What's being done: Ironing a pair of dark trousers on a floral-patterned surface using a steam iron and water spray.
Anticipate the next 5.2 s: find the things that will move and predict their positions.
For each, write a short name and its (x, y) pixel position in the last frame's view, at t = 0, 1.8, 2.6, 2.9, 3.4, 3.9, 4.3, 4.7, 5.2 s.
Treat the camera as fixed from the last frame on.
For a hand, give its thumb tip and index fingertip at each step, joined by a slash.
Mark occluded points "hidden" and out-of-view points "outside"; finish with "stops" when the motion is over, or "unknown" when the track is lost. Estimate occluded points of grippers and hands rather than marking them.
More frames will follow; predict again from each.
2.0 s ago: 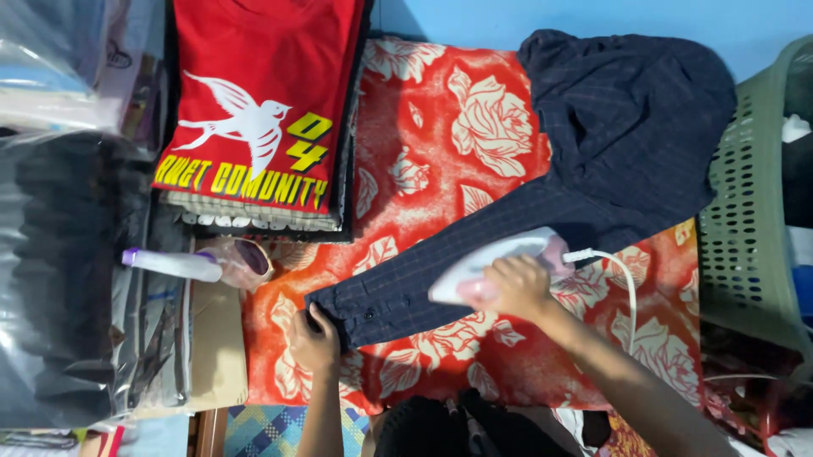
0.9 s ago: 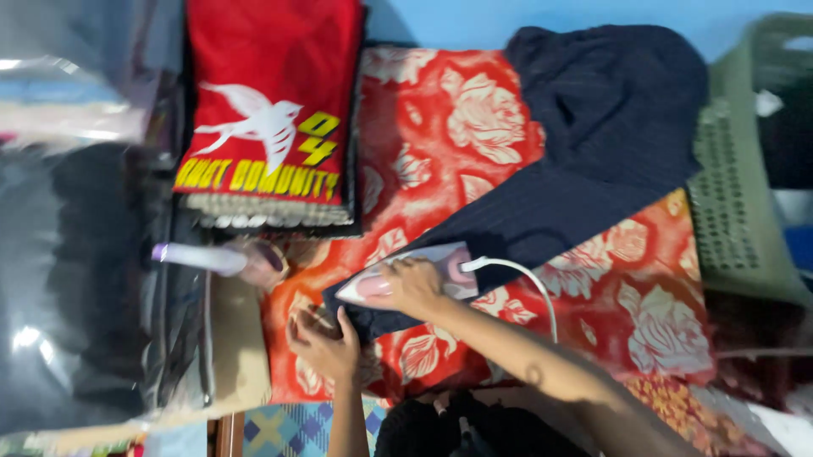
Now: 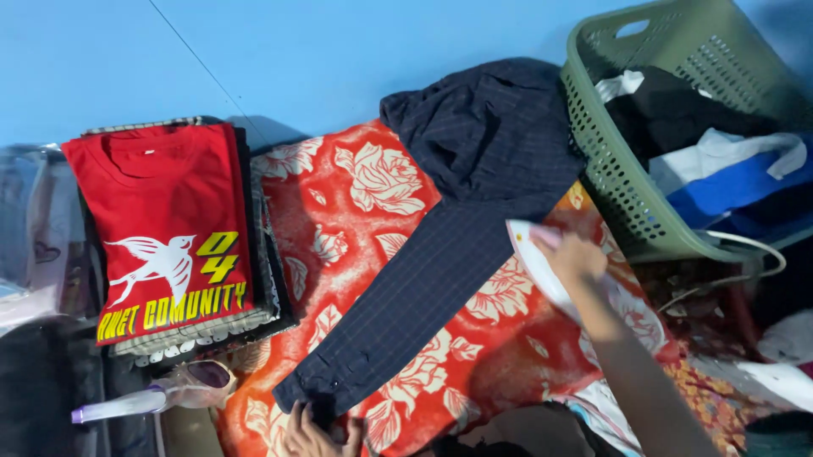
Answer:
white and pink steam iron: (546, 267) (580, 285) (591, 319) (466, 257) (417, 256) (454, 250) (452, 250) (445, 246) (425, 232)
dark navy checked trousers: (470, 209) (481, 173) (445, 176) (427, 177) (427, 177) (427, 177) (427, 177) (429, 171) (433, 173)
right hand: (531, 241)/(570, 257) (431, 118)/(456, 104) (569, 289)/(576, 299) (455, 230)/(465, 223) (394, 224)/(409, 225) (434, 222)/(451, 231) (432, 212)/(446, 224) (425, 208)/(436, 221) (399, 196)/(415, 196)

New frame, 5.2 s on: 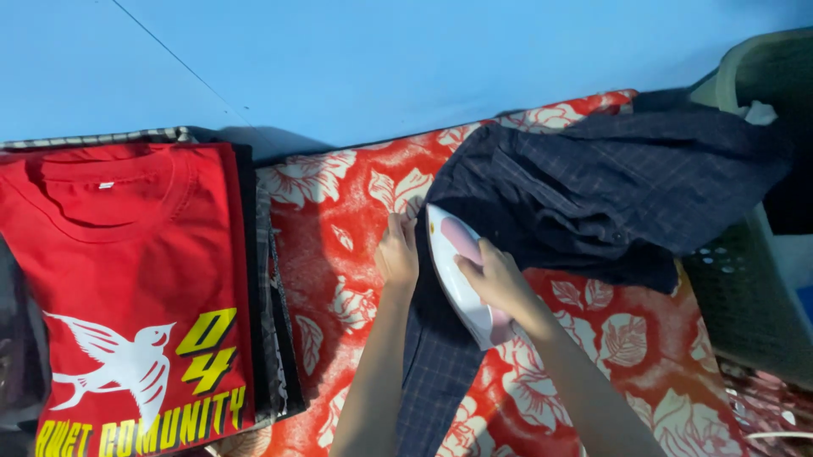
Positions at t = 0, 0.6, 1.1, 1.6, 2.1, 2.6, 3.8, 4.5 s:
white and pink steam iron: (467, 277) (472, 287) (477, 255) (472, 303) (469, 296) (482, 310) (449, 273) (444, 328)
dark navy checked trousers: (495, 209) (496, 208) (507, 213) (490, 220) (489, 220) (493, 218) (491, 217) (484, 231)
left hand: (412, 220)/(404, 221) (414, 255)/(404, 258) (396, 261)/(392, 272) (400, 282)/(391, 292) (386, 287)/(384, 297) (395, 301)/(385, 309) (358, 365)/(355, 374) (356, 400)/(348, 408)
right hand: (456, 257)/(474, 253) (466, 263)/(483, 263) (463, 257)/(480, 253) (463, 290)/(474, 274) (450, 305)/(467, 295) (460, 317)/(473, 298) (425, 298)/(423, 305) (421, 364)/(427, 369)

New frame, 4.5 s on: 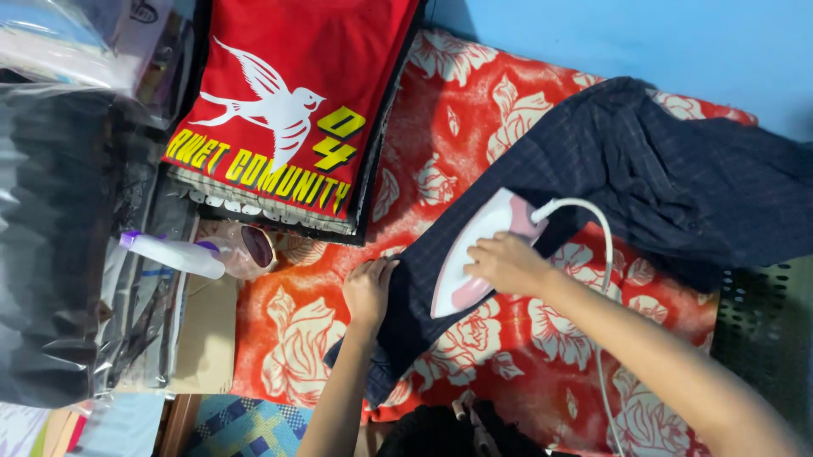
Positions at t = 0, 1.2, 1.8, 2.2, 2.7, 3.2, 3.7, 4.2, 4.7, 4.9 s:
white and pink steam iron: (485, 251) (486, 226) (488, 247) (448, 234) (450, 228) (512, 198) (421, 287) (456, 254) (527, 215) (515, 258)
dark navy checked trousers: (584, 171) (586, 164) (580, 163) (577, 162) (570, 160) (587, 156) (564, 164) (573, 170) (586, 169) (592, 175)
left hand: (397, 261)/(386, 266) (374, 280)/(366, 289) (370, 283)/(356, 289) (360, 292)/(354, 298) (332, 337)/(325, 347) (331, 343)/(329, 361) (322, 350)/(315, 362) (323, 348)/(315, 360) (328, 364)/(313, 366) (329, 362)/(313, 361)
right hand: (477, 251)/(477, 259) (476, 228)/(479, 226) (488, 253)/(484, 249) (444, 240)/(433, 240) (451, 242)/(433, 242) (506, 210)/(499, 209) (417, 305)/(406, 302) (447, 273)/(433, 267) (518, 224)/(503, 210) (507, 269)/(489, 253)

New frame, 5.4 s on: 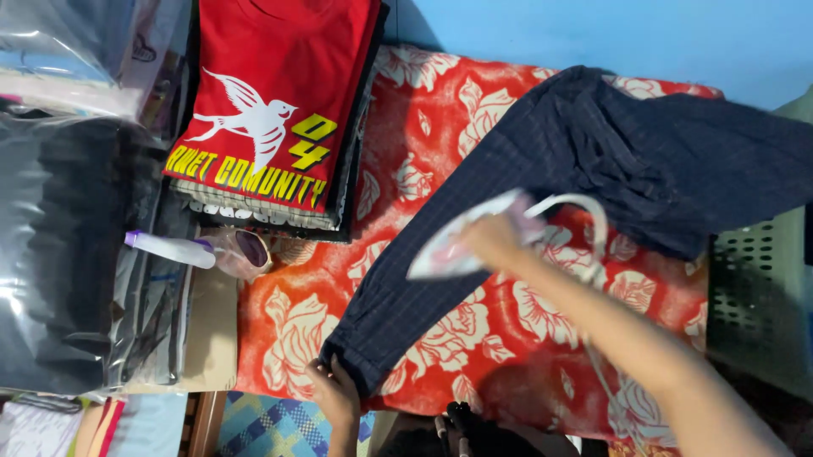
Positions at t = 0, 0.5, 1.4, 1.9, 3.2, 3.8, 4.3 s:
white and pink steam iron: (475, 237) (457, 264) (520, 172) (494, 163) (654, 353) (663, 380) (663, 380)
dark navy checked trousers: (546, 165) (551, 165) (568, 164) (545, 172) (542, 152) (528, 178) (489, 280)
left hand: (334, 360)/(321, 359) (357, 318)/(332, 298) (414, 281)/(393, 249) (387, 261)/(379, 258) (425, 218)/(413, 213) (437, 190)/(424, 185) (83, 201)/(82, 194)
right hand: (461, 246)/(458, 244) (454, 261)/(443, 246) (515, 161)/(535, 159) (490, 140)/(495, 148) (658, 333)/(660, 318) (807, 201)/outside outside

